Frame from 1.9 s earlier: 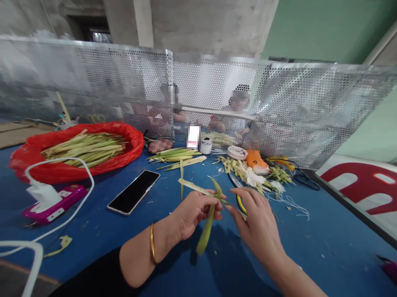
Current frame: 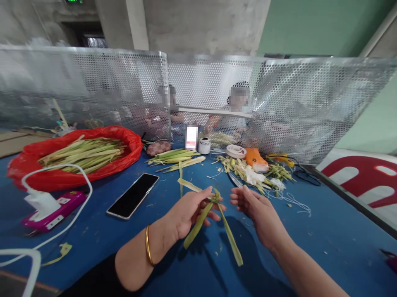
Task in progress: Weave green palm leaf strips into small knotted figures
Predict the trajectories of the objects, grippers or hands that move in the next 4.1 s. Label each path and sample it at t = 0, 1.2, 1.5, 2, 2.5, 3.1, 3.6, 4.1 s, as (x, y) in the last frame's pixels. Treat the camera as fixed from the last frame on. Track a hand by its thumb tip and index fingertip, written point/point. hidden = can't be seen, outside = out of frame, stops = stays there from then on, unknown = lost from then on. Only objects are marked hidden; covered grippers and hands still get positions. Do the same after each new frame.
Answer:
knotted green palm leaf figure: (216, 198) (223, 195) (224, 190) (231, 199) (237, 242) (233, 243) (211, 206) (208, 200)
left hand: (214, 185)/(223, 201) (224, 213)/(230, 197) (226, 227)/(229, 186) (216, 211)/(233, 195) (244, 238)/(247, 247) (243, 248)/(245, 260) (220, 197)/(221, 200) (214, 189)/(218, 192)
right hand: (242, 185)/(233, 193) (231, 194)/(226, 200) (226, 201)/(229, 199) (229, 204)/(237, 216) (235, 204)/(232, 207) (229, 205)/(231, 210) (217, 232)/(209, 231) (217, 223)/(209, 222)

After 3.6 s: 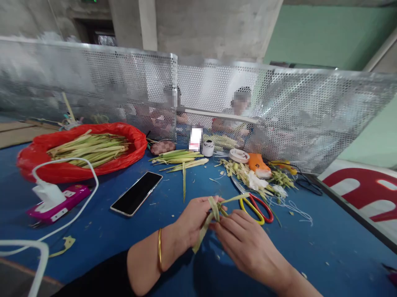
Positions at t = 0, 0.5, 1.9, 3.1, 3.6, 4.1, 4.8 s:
knotted green palm leaf figure: (215, 209) (212, 202) (227, 209) (229, 208) (220, 201) (224, 205) (228, 210)
left hand: (225, 200)/(226, 203) (219, 191)/(222, 195) (232, 211)/(230, 205) (238, 215)/(236, 216) (224, 202)/(219, 194) (229, 206)/(221, 206) (230, 211)/(226, 210)
right hand: (221, 235)/(212, 234) (221, 226)/(213, 224) (233, 205)/(234, 212) (235, 207)/(240, 216) (235, 212)/(233, 208) (250, 205)/(240, 201) (235, 204)/(234, 209)

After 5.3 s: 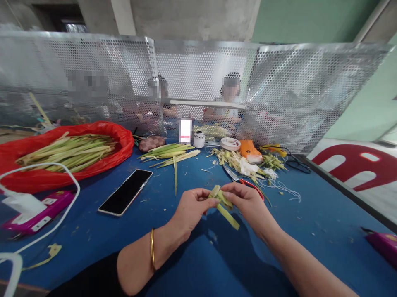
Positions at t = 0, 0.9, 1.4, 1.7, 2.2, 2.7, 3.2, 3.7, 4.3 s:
knotted green palm leaf figure: (219, 197) (220, 200) (224, 215) (231, 232) (231, 221) (223, 209) (226, 208) (221, 204) (212, 191)
left hand: (221, 199)/(218, 199) (221, 204)/(222, 202) (222, 216)/(224, 218) (232, 239)/(220, 244) (237, 226)/(230, 236) (227, 205)/(230, 215) (231, 207)/(230, 220) (230, 205)/(228, 218) (225, 198)/(223, 195)
right hand: (222, 192)/(220, 193) (226, 195)/(224, 188) (223, 201)/(225, 208) (224, 191)/(227, 199) (227, 185)/(229, 193) (235, 181)/(234, 185) (227, 185)/(229, 197) (229, 183)/(230, 192) (211, 206)/(214, 221)

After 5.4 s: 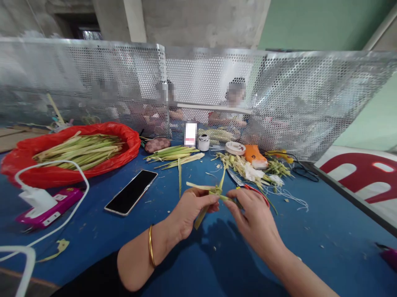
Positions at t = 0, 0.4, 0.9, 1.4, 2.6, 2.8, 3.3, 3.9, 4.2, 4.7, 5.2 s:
knotted green palm leaf figure: (217, 192) (213, 191) (225, 222) (231, 233) (218, 207) (219, 213) (226, 223) (226, 218) (226, 222) (229, 225) (225, 221)
left hand: (223, 196)/(220, 196) (219, 194)/(216, 192) (235, 226)/(229, 227) (246, 233)/(241, 252) (221, 195)/(229, 206) (225, 201)/(232, 214) (235, 220)/(236, 228) (228, 204)/(237, 220) (237, 216)/(237, 227) (239, 226)/(238, 236) (236, 216)/(239, 229)
right hand: (226, 201)/(228, 204) (223, 210)/(232, 225) (223, 209)/(221, 207) (224, 207)/(231, 212) (242, 183)/(241, 190) (225, 197)/(229, 209) (228, 197)/(234, 209) (233, 192)/(230, 200) (231, 194)/(230, 203) (230, 194)/(233, 205) (235, 189)/(235, 192)

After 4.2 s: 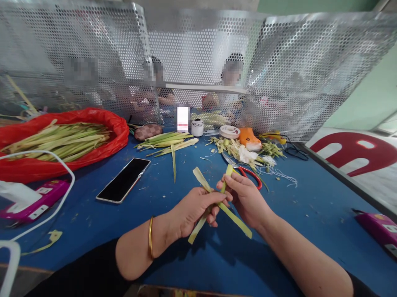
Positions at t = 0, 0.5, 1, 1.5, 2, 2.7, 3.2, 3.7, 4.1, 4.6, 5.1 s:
knotted green palm leaf figure: (219, 202) (222, 204) (218, 201) (225, 217) (226, 212) (213, 179) (211, 177) (212, 183) (212, 184) (211, 182) (218, 187)
left hand: (229, 196)/(230, 205) (232, 204)/(231, 213) (229, 195)/(231, 207) (235, 214)/(233, 223) (229, 205)/(231, 215) (221, 181)/(220, 175) (215, 179)/(212, 176) (221, 185)/(215, 183) (220, 185)/(214, 181) (217, 184)/(212, 180) (224, 187)/(221, 190)
right hand: (223, 175)/(222, 184) (223, 176)/(226, 186) (228, 171)/(228, 174) (215, 194)/(215, 201) (219, 188)/(215, 191) (215, 193)/(220, 208) (220, 185)/(221, 192) (218, 191)/(225, 206) (217, 195)/(225, 211) (216, 191)/(220, 207) (220, 179)/(224, 187)

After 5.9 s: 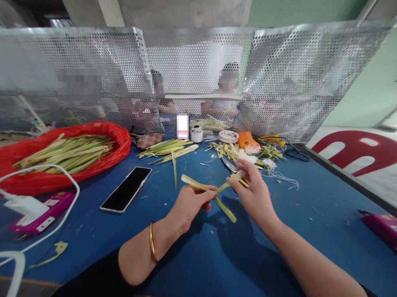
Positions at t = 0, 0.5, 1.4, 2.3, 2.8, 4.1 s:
knotted green palm leaf figure: (215, 192) (216, 196) (222, 215) (209, 185) (197, 185) (193, 175)
scissors with red and yellow handles: (235, 173) (235, 173) (235, 173) (237, 177) (244, 167) (221, 191)
left hand: (218, 193)/(218, 191) (219, 197)/(220, 194) (231, 217)/(226, 223) (211, 178)/(214, 184) (201, 171)/(203, 182) (200, 179)/(203, 168)
right hand: (227, 179)/(227, 171) (221, 189)/(223, 196) (213, 204)/(215, 203) (244, 183)/(240, 175) (240, 175)/(240, 162) (225, 197)/(219, 177)

